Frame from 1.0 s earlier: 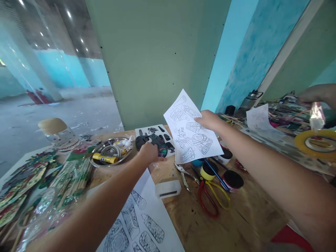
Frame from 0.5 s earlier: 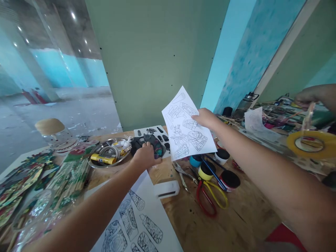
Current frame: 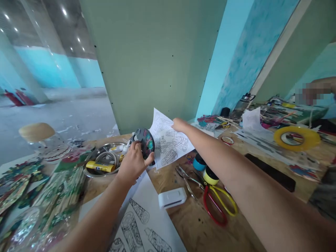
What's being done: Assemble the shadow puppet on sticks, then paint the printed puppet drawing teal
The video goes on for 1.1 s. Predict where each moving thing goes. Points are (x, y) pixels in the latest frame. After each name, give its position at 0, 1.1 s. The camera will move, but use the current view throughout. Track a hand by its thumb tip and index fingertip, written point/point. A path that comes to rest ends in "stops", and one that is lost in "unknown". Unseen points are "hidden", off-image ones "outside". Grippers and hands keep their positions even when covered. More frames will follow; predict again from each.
dark paint palette: (143, 143) (149, 147)
left hand: (153, 152)/(144, 146) (155, 160)/(153, 152)
right hand: (171, 128)/(173, 126) (165, 136)/(167, 134)

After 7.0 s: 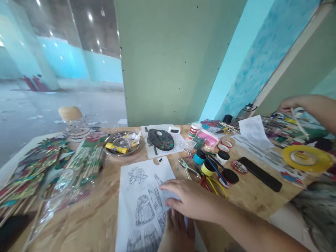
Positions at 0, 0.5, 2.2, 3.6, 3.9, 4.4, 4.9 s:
printed puppet drawing with clip: (149, 206) (156, 212) stops
blue-handled pliers: hidden hidden (222, 168) (259, 215) (235, 196) (230, 191) (230, 191)
red and yellow scissors bunch: (211, 185) (211, 185) (211, 185) (211, 185) (211, 185) (208, 188) (197, 170)
left hand: (196, 243)/(192, 210) outside/(186, 219) (192, 244)/(185, 221) outside/(187, 222) outside/(186, 218) outside/(186, 218) outside/(186, 219)
right hand: (166, 199)/(158, 185) (157, 188)/(152, 175) (222, 165)/(221, 160) (270, 229)/(266, 230) (237, 204)/(243, 208) (213, 189)/(209, 178) (199, 173)/(195, 161)

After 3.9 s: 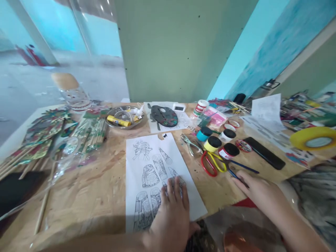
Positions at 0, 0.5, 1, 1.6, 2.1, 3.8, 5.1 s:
blue-handled pliers: (236, 170) (231, 165) stops
red and yellow scissors bunch: (212, 162) (208, 162) (199, 145) (174, 130) (115, 115) (124, 114) (124, 114)
left hand: (199, 223)/(185, 185) (200, 218)/(185, 185) (200, 224)/(185, 186) (185, 192)/(184, 184) unknown
right hand: (235, 177)/(240, 181) (213, 163)/(211, 154) (201, 149)/(198, 137) (173, 129)/(169, 122) (113, 118)/(115, 114) (174, 146)/(168, 149) (174, 150)/(168, 149)

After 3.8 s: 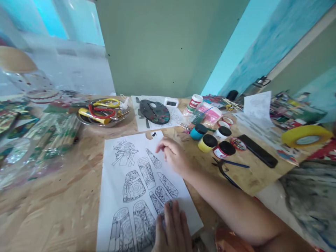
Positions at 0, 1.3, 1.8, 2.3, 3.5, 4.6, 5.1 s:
yellow paint jar with black lid: (207, 143) (207, 143) (207, 144) (159, 151) (144, 158) (145, 159) (133, 153)
right hand: (165, 148)/(159, 152) (165, 154)/(158, 153) (208, 143)/(211, 135) (157, 148)/(156, 142) (139, 177)/(124, 147) (141, 169)/(126, 157) (138, 168)/(118, 153)

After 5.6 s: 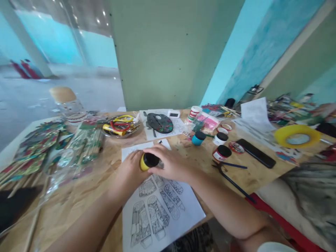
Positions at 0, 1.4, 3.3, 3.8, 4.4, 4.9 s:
yellow paint jar with black lid: (149, 161) (174, 141) stops
white tissue: hidden hidden hidden (220, 84) (151, 181) (150, 168)
left hand: (151, 166)/(148, 153) (150, 162)/(152, 154) (151, 167)/(156, 161) (152, 164)/(155, 158) (121, 144)/(152, 151) (144, 158)/(150, 155)
right hand: (149, 170)/(145, 151) (204, 112)/(202, 118) unknown

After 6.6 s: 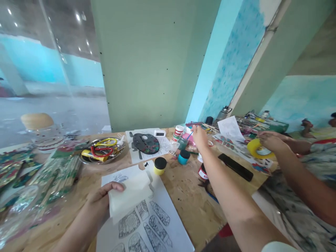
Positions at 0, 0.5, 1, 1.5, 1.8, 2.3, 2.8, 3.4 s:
white tissue: (131, 194) (126, 188) (125, 184) (122, 194) (117, 189) (123, 177) (85, 175) (76, 172)
blue paintbrush: (189, 137) (175, 135) (147, 168) (148, 171) (153, 165) (148, 172) (150, 168) (153, 165)
left hand: (125, 190)/(121, 190) (119, 180)/(123, 181) (111, 186)/(119, 172) (127, 186)/(131, 184) (120, 181)/(122, 181) (120, 181)/(123, 178) (88, 178)/(88, 173) (132, 208)/(124, 220)
right hand: (190, 128)/(192, 127) (193, 128)/(185, 133) (156, 159)/(152, 164) (144, 170)/(142, 173) (152, 163)/(150, 166) (148, 168)/(145, 171) (150, 165)/(147, 167) (155, 161)/(152, 166)

